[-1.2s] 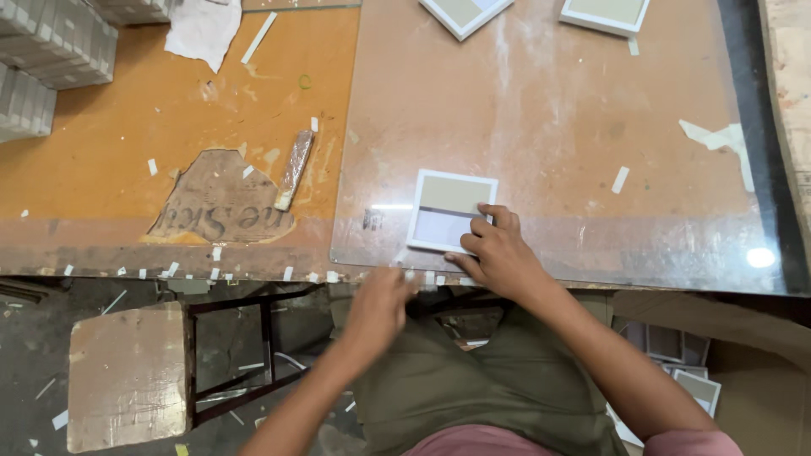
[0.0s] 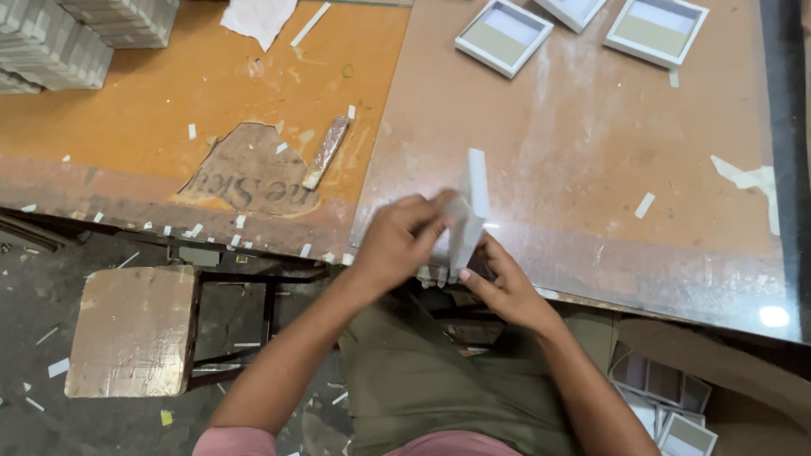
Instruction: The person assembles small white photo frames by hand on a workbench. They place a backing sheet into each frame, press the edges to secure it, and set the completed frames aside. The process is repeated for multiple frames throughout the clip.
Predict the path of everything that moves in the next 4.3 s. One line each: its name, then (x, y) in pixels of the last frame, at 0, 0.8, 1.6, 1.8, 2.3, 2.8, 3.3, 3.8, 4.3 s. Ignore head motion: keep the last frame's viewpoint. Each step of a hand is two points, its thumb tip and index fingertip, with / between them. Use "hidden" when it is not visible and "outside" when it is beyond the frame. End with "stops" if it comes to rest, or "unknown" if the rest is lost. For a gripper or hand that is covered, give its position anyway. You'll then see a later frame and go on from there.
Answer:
small white square photo frame: (470, 213) (435, 246) (421, 266) (428, 254) (432, 252) (432, 222) (456, 249) (460, 225) (483, 237)
flat beige pressing tool: (454, 210) (362, 321) (441, 255) (428, 243) (428, 247) (428, 250) (447, 260) (466, 270) (428, 151)
left hand: (439, 225)/(444, 202) (455, 310)/(459, 301) (445, 273)/(439, 246) (438, 246)/(436, 243) (444, 252)/(450, 235) (457, 261)/(440, 230) (435, 214)/(432, 181) (476, 280)/(467, 230) (430, 172)/(429, 150)
right hand: (467, 276)/(464, 246) (449, 284)/(448, 272) (437, 308)/(436, 276) (438, 292)/(440, 265) (447, 283)/(447, 249) (450, 288)/(448, 255) (459, 276)/(459, 239) (453, 320)/(465, 243) (494, 260)/(518, 237)

